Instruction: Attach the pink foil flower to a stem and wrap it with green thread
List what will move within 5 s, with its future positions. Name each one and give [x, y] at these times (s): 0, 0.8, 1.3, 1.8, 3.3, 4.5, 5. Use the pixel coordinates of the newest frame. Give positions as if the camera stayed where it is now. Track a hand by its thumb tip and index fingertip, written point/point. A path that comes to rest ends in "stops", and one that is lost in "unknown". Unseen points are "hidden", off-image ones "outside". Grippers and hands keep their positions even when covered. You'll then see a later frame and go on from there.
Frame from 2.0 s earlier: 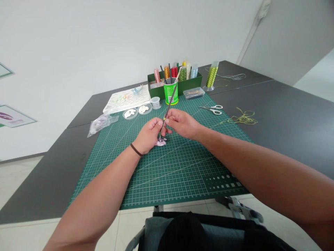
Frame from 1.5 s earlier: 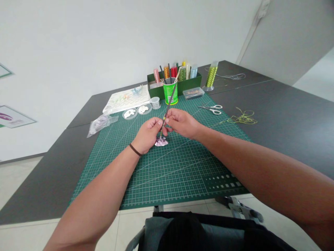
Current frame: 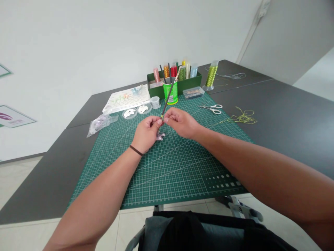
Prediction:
left hand: [161, 121]/[162, 124] [164, 120]/[165, 124] [166, 121]/[166, 127] [164, 119]/[165, 125] [164, 122]/[164, 125] [167, 123]/[165, 123] [165, 123]/[165, 117]

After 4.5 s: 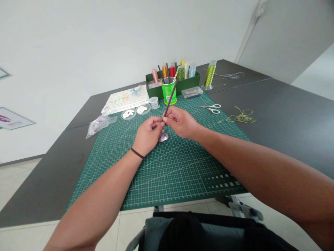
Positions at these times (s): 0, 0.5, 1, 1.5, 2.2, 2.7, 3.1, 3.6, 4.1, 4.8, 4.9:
pink foil flower on dark stem: [164, 116] [164, 116] [161, 115] [156, 113] [152, 112] [151, 112] [152, 112] [157, 116] [153, 113] stops
left hand: [166, 123]/[164, 123] [164, 123]/[164, 117] [161, 120]/[164, 124] [156, 119]/[158, 121] [153, 116]/[155, 120] [151, 116]/[154, 119] [152, 116]/[154, 119] [156, 121]/[157, 123] [154, 117]/[155, 121] [155, 114]/[156, 118] [156, 114]/[156, 118]
right hand: [163, 119]/[165, 120] [163, 119]/[165, 120] [162, 119]/[163, 120] [165, 114]/[172, 121] [164, 112]/[173, 118] [164, 118]/[166, 118] [163, 117]/[166, 120] [162, 118]/[163, 121] [163, 118]/[165, 121] [166, 112]/[168, 116] [166, 112]/[168, 116]

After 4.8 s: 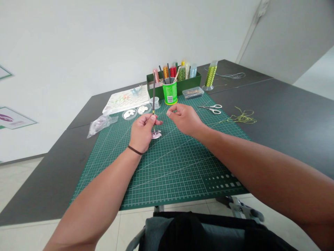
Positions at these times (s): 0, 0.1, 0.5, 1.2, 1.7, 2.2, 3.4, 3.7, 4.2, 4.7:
pink foil flower on dark stem: [153, 112] [155, 112] [158, 114] [173, 135] [174, 138] [170, 144] [120, 105] [117, 109] [108, 115] [108, 116]
left hand: [156, 114]/[156, 118] [157, 115]/[157, 118] [160, 117]/[160, 122] [173, 140]/[168, 145] [174, 144]/[172, 143] [168, 150]/[167, 147] [123, 109]/[122, 108] [120, 111]/[119, 111] [112, 116]/[109, 115] [112, 118]/[109, 116]
right hand: [166, 113]/[168, 116] [167, 113]/[169, 116] [166, 113]/[169, 117] [160, 127]/[163, 126] [160, 129]/[163, 128] [163, 128]/[167, 127] [169, 124]/[172, 117] [172, 120]/[175, 122] [185, 111]/[184, 114] [192, 115]/[190, 118]

